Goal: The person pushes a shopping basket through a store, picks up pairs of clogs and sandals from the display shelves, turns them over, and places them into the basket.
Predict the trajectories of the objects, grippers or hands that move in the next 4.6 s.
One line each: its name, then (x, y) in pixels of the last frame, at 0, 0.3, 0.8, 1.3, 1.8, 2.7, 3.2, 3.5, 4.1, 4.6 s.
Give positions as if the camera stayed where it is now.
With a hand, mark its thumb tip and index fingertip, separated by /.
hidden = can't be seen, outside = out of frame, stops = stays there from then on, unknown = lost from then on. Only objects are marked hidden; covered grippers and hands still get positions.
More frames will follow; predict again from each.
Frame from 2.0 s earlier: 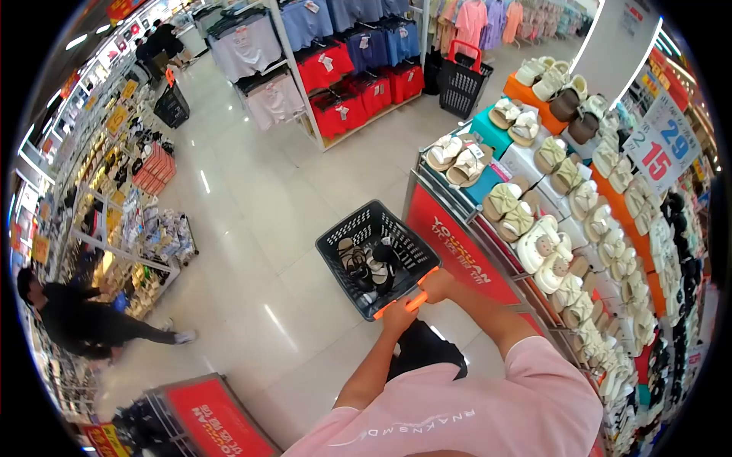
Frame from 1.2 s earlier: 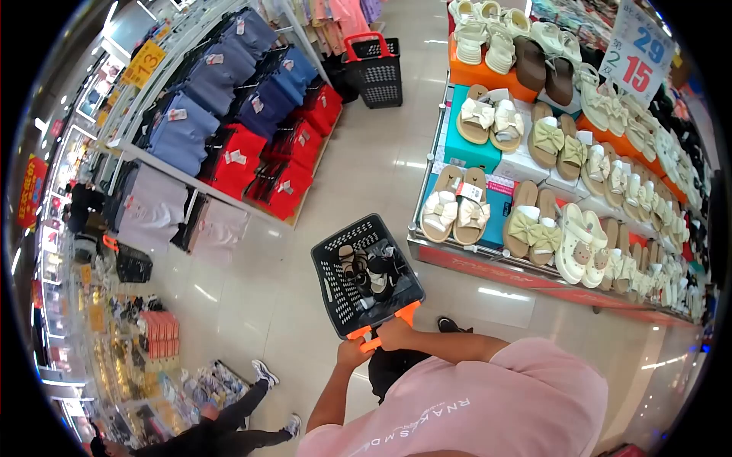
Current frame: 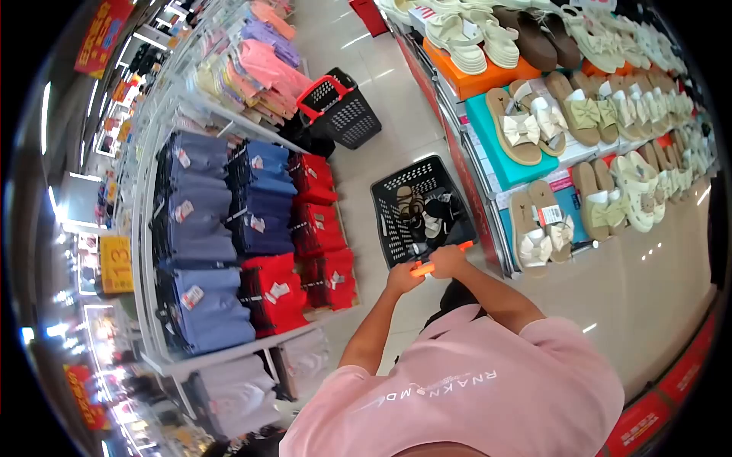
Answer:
black shopping basket with orange handle: (421, 213) (412, 180) (389, 142) (373, 104) (376, 73) (355, 43) (353, 24) (357, 16) (358, 7) outside
left hand: (423, 276)/(418, 269) (409, 243)/(405, 238) (386, 192)/(382, 189) (376, 142)/(373, 140) (375, 109)/(371, 107) (363, 62)/(360, 62) (355, 41)/(352, 42) (349, 34)/(347, 35) (340, 23)/(339, 24) (342, 12)/(344, 11)
right hand: (436, 269)/(440, 265) (423, 238)/(425, 233) (399, 187)/(403, 183) (388, 139)/(393, 137) (384, 104)/(388, 102) (371, 57)/(374, 56) (361, 37)/(363, 36) (355, 30)/(358, 30) (345, 23)/(349, 25) (345, 13)/(349, 15)

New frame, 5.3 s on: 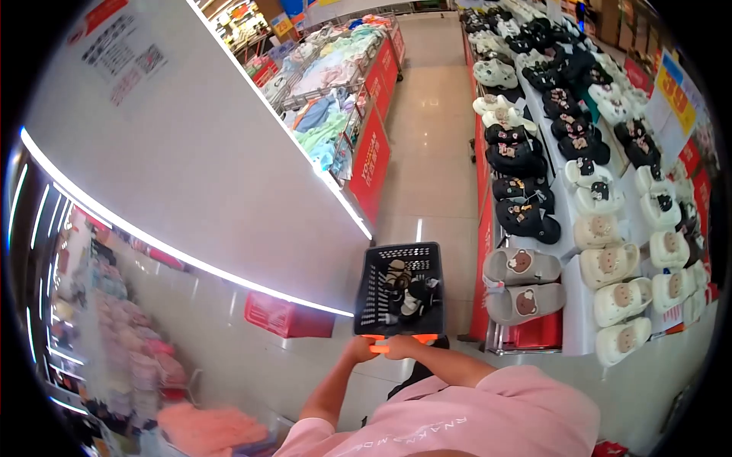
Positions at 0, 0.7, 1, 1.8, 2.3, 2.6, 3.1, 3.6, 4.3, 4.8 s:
black shopping basket with orange handle: (400, 290) (384, 230) (376, 204) (423, 145) (411, 121) (400, 110) (413, 92) (428, 77) (425, 100) (431, 101)
left hand: (380, 351)/(372, 347) (376, 284)/(370, 279) (377, 261)/(371, 254) (388, 198)/(384, 193) (395, 178)/(390, 175) (402, 161)/(397, 159) (407, 144)/(406, 143) (413, 129)/(409, 128) (407, 113)/(405, 117) (429, 127)/(426, 127)
right hand: (387, 354)/(390, 350) (384, 289)/(391, 284) (383, 264)/(392, 260) (393, 201)/(399, 203) (402, 179)/(407, 183) (407, 162)/(412, 164) (414, 142)/(420, 145) (415, 123)/(418, 136) (424, 140)/(427, 143) (428, 143)/(429, 147)

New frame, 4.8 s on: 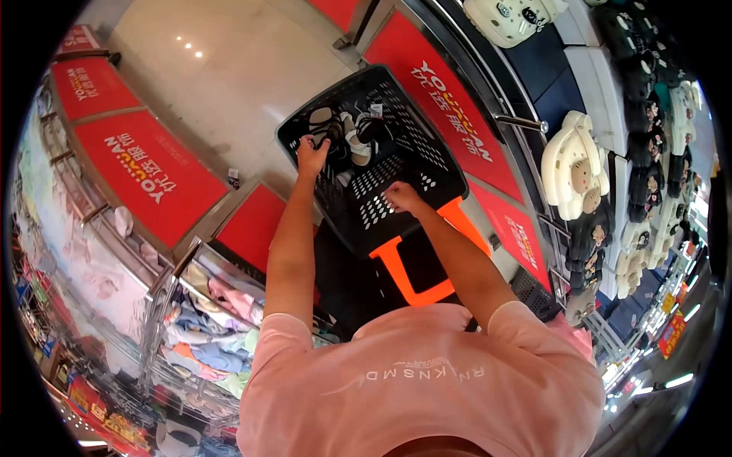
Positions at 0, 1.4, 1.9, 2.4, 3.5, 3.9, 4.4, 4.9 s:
pair of black strappy sandals with tan insoles: (375, 130) (389, 152) (406, 194) (404, 192) (331, 284) (373, 265) (513, 232) (573, 212)
left hand: (328, 140)/(311, 137) (367, 172)/(367, 179) (324, 177)/(342, 177) (304, 227)/(348, 192) (257, 420)/(270, 378) (301, 393)/(319, 345) (455, 368)/(464, 283) (570, 261)/(558, 202)
right hand: (383, 192)/(387, 194) (397, 160)/(397, 151) (461, 239)/(451, 208) (489, 290)/(477, 247) (449, 363)/(441, 297) (498, 310)/(490, 249) (621, 252)/(614, 212) (627, 258)/(634, 226)

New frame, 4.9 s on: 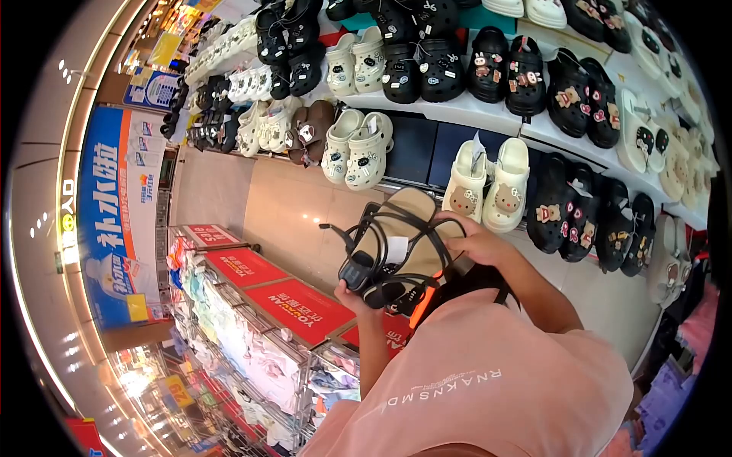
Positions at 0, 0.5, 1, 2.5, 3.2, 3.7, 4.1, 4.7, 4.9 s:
black shopping basket with orange handle: (383, 251) (383, 251) (383, 251) (383, 251) (383, 251) (383, 251) (383, 251) (354, 253) (361, 255)
pair of black strappy sandals with tan insoles: (398, 250) (379, 237) (392, 225) (423, 170) (413, 157) stops
left hand: (337, 281)/(354, 262) (323, 246)/(342, 230) (367, 184)/(372, 181) (440, 121)/(431, 124) (392, 199)/(393, 178) (385, 210)/(377, 189) (386, 283)/(368, 263) (387, 275)/(378, 267) (387, 275)/(380, 267)
right hand: (443, 245)/(432, 221) (417, 231)/(414, 218) (407, 253)/(405, 247) (422, 194)/(421, 193) (422, 191)/(418, 194) (421, 200)/(416, 212) (386, 260)/(389, 256) (387, 272)/(379, 256) (428, 271)/(423, 262)

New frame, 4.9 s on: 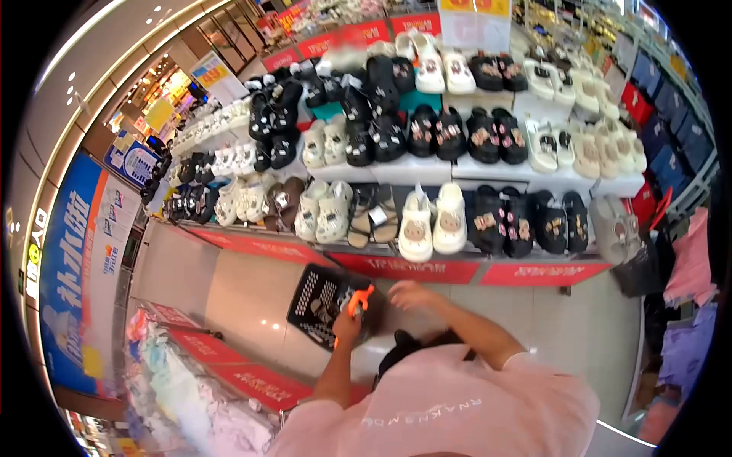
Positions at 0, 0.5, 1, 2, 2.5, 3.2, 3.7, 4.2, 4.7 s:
left hand: (357, 315)/(350, 309) (358, 310)/(349, 309) (401, 270)/(398, 267) (410, 311)/(408, 314) (441, 292)/(439, 293) (505, 319)/(503, 314) (490, 314)/(491, 306) (446, 275)/(447, 268) (420, 236)/(411, 217)
right hand: (394, 298)/(389, 293) (531, 362)/(530, 361) (516, 339)/(515, 340) (495, 372)/(497, 376) (497, 392)/(494, 390) (498, 400)/(495, 399) (494, 401)/(495, 406) (538, 337)/(537, 338) (443, 227)/(454, 215)

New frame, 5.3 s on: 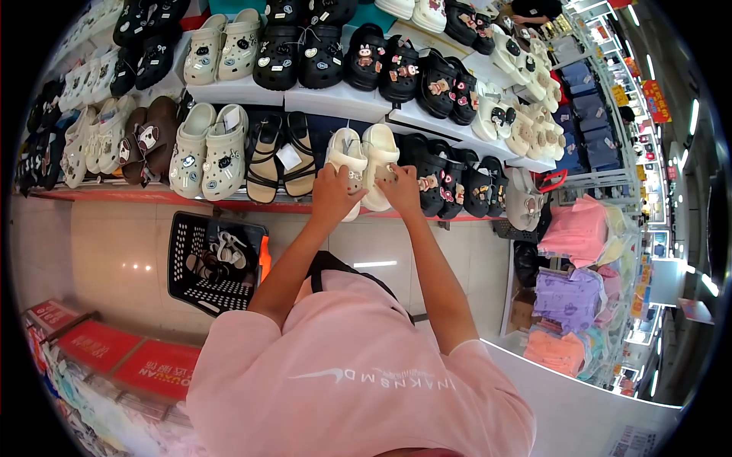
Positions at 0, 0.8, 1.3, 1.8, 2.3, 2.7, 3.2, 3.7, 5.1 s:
pair of cream clogs with brown cat-face charms: (363, 167) (361, 168) (361, 167) (363, 168) (361, 169) (360, 168) (362, 168) (363, 214) (272, 313)
left hand: (363, 190)/(346, 173) (360, 184)/(372, 178) (363, 192)/(366, 176) (361, 163)/(360, 156) (358, 166)/(356, 164) (355, 164)/(352, 164) (370, 176)/(379, 159) (378, 236)/(383, 223) (317, 383)/(284, 377)
right hand: (378, 182)/(392, 166) (382, 181)/(393, 165) (380, 182)/(394, 164) (376, 184)/(396, 153) (386, 162)/(396, 155) (383, 159)/(386, 154) (381, 168)/(389, 158) (383, 236)/(393, 228) (296, 357)/(269, 335)

